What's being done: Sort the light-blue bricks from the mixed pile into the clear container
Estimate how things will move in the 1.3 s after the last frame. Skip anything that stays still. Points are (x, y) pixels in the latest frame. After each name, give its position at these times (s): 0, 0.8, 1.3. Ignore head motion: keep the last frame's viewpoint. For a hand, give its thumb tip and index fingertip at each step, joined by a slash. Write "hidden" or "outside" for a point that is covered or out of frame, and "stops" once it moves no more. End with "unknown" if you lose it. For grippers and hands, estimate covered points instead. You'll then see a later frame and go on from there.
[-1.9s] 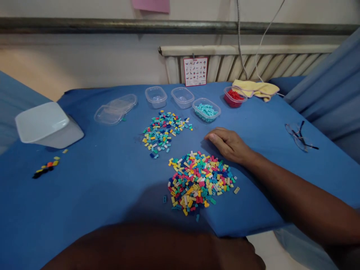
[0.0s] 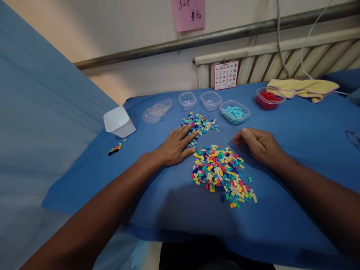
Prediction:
small pile of mostly blue mixed bricks: (196, 127) (206, 124) (206, 124)
left hand: (196, 150)/(196, 133) (207, 122)/(204, 114) (207, 135)/(206, 119)
right hand: (241, 131)/(234, 142) (236, 134)/(232, 146) (233, 141)/(224, 144)

